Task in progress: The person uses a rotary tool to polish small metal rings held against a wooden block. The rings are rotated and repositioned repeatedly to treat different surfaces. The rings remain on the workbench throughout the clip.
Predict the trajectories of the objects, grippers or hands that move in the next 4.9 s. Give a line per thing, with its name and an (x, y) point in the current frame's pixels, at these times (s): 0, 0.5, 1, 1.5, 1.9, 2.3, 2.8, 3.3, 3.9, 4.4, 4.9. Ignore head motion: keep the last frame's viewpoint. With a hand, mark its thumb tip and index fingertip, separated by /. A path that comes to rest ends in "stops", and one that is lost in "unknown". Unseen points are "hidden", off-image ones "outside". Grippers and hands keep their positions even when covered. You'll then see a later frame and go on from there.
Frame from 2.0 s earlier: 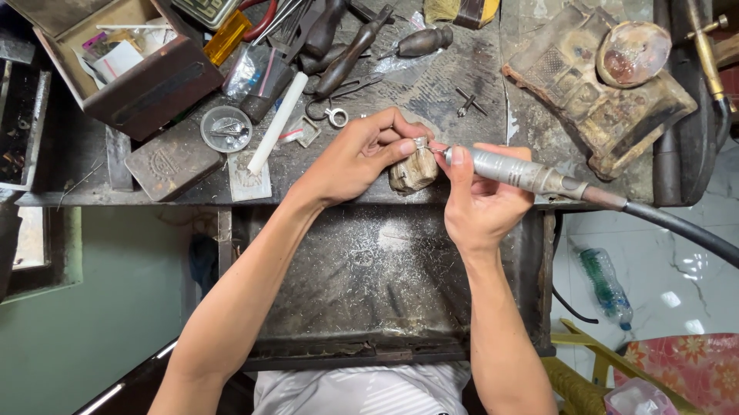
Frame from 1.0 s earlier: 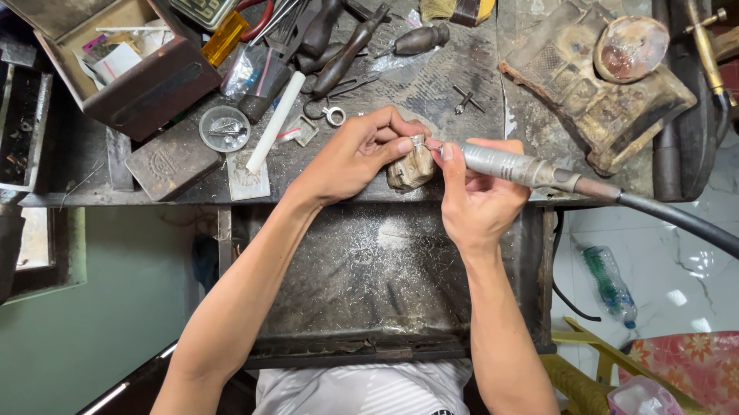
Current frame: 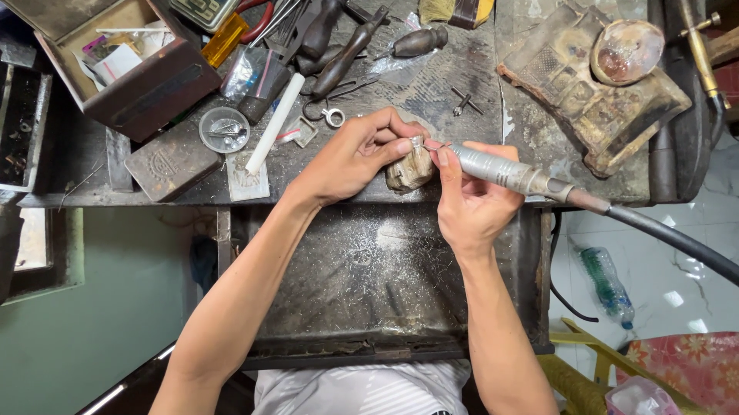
silver rotary tool handpiece: (513, 175) (516, 171) (518, 164) (517, 149) (515, 152) (520, 161) (516, 151) (514, 158) (546, 172) (542, 168) (521, 174)
small silver ring: (416, 142) (416, 141) (415, 141) (416, 142) (415, 142) (415, 140) (415, 143) (417, 142) (412, 138) (387, 135) (387, 134)
white wax stick: (275, 123) (275, 123) (275, 123) (275, 123) (275, 123) (275, 123) (275, 123) (275, 123) (275, 123) (275, 123) (293, 122)
left hand: (412, 146)/(417, 140) (411, 146)/(419, 140) (411, 145)/(418, 138) (412, 144)/(417, 139) (412, 144)/(417, 139) (411, 145)/(416, 139) (412, 145)/(418, 139) (412, 143)/(419, 137) (409, 150)/(417, 124) (377, 134)/(390, 127) (301, 124)/(284, 127)
right hand: (443, 149)/(462, 146) (451, 147)/(467, 146) (447, 143)/(460, 144) (447, 138)/(457, 143) (443, 139)/(455, 144) (450, 140)/(460, 143) (444, 137)/(457, 141) (440, 140)/(453, 142) (487, 143)/(512, 134) (487, 145)/(524, 134) (461, 156)/(492, 143)

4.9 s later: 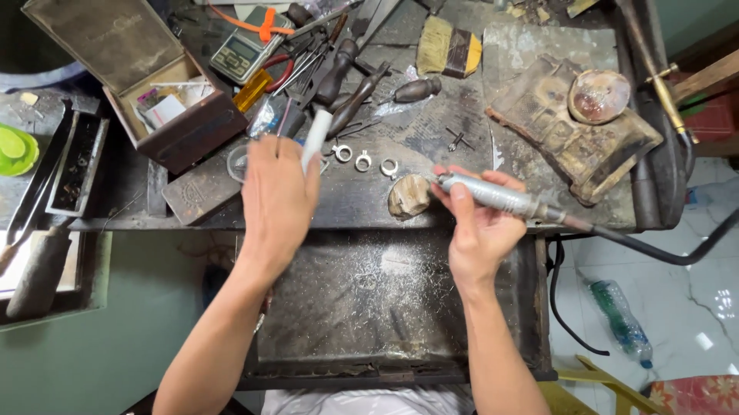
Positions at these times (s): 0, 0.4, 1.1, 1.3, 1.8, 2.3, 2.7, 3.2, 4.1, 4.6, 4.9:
silver rotary tool handpiece: (508, 199) (487, 203) (522, 194) (518, 193) (511, 191) stops
small silver ring: (389, 167) (389, 167) (409, 163) (416, 173) stops
white wax stick: (308, 156) (384, 205) (317, 163) stops
left hand: (315, 157)/(300, 160) (392, 198)/(380, 205) (408, 169)/(420, 150) (408, 178)/(416, 169) (414, 176)/(413, 175) (415, 175)/(416, 176) (415, 175)/(416, 176) (415, 175)/(415, 176) (412, 173)/(421, 167) stops
right hand: (454, 184)/(482, 173) (432, 193)/(459, 180) (478, 179)/(488, 167) (470, 180)/(473, 171) (460, 174)/(465, 171) (450, 175)/(460, 172) (445, 175)/(458, 173) (441, 175)/(457, 173) (448, 176)/(460, 171) stops

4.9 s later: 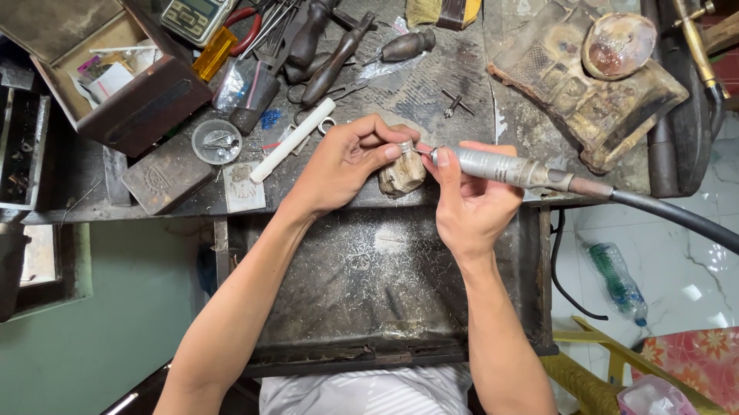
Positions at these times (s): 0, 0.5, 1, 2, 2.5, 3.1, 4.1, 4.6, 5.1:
silver rotary tool handpiece: (514, 169) (507, 170) (499, 167) (508, 167) stops

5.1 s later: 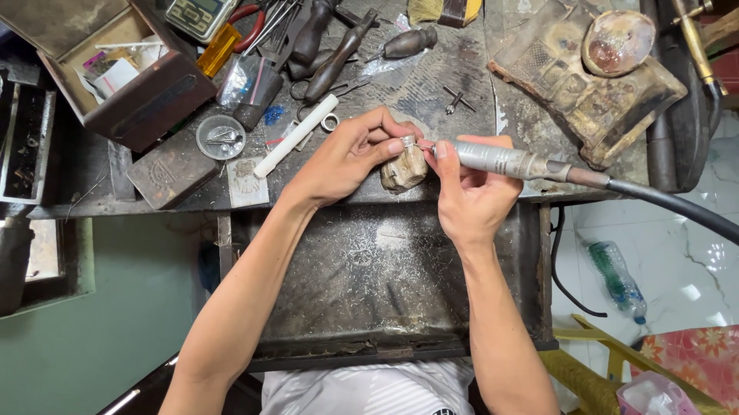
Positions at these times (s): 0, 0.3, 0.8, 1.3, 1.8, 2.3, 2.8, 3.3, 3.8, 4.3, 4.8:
silver rotary tool handpiece: (510, 161) (510, 161) (510, 166) (508, 167) (513, 161) (507, 153) (511, 158) (504, 160) (503, 158) (515, 162) (532, 166)
right hand: (439, 143)/(454, 141) (438, 143)/(453, 138) (441, 148)/(457, 142) (438, 147)/(457, 143) (442, 143)/(455, 140) (435, 139)/(449, 138) (442, 138)/(451, 138) (435, 142)/(452, 141) (428, 141)/(446, 140) (441, 141)/(454, 137) (470, 140)/(489, 130)

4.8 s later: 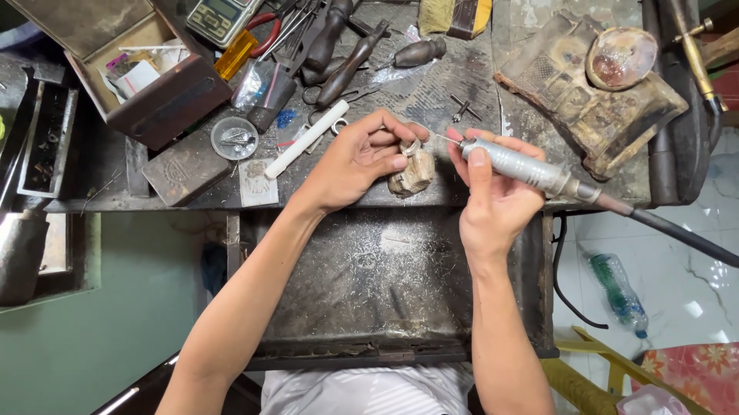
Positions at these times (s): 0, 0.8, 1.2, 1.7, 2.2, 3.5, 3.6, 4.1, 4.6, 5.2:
silver rotary tool handpiece: (537, 173) (528, 184) (521, 178) (490, 192) (526, 180) (515, 164) (515, 163) (516, 161) (519, 165) (511, 165)
small silver ring: (410, 146) (388, 143) (378, 154) (378, 154) (378, 154) (416, 149) stops
white wax stick: (306, 139) (306, 139) (310, 136) (377, 179) (307, 133) (318, 145) stops
left hand: (413, 161)/(417, 136) (390, 158)/(394, 129) (333, 132)/(322, 123) (390, 178)/(378, 174) (369, 150)/(371, 123) (413, 155)/(416, 149) stops
right hand: (477, 146)/(495, 138) (439, 175)/(478, 160) (470, 170)/(484, 146) (441, 173)/(449, 163) (488, 164)/(512, 154) (460, 149)/(467, 144) (456, 148)/(467, 144) (449, 148)/(463, 145) (456, 150)/(466, 147) (448, 151)/(465, 149)

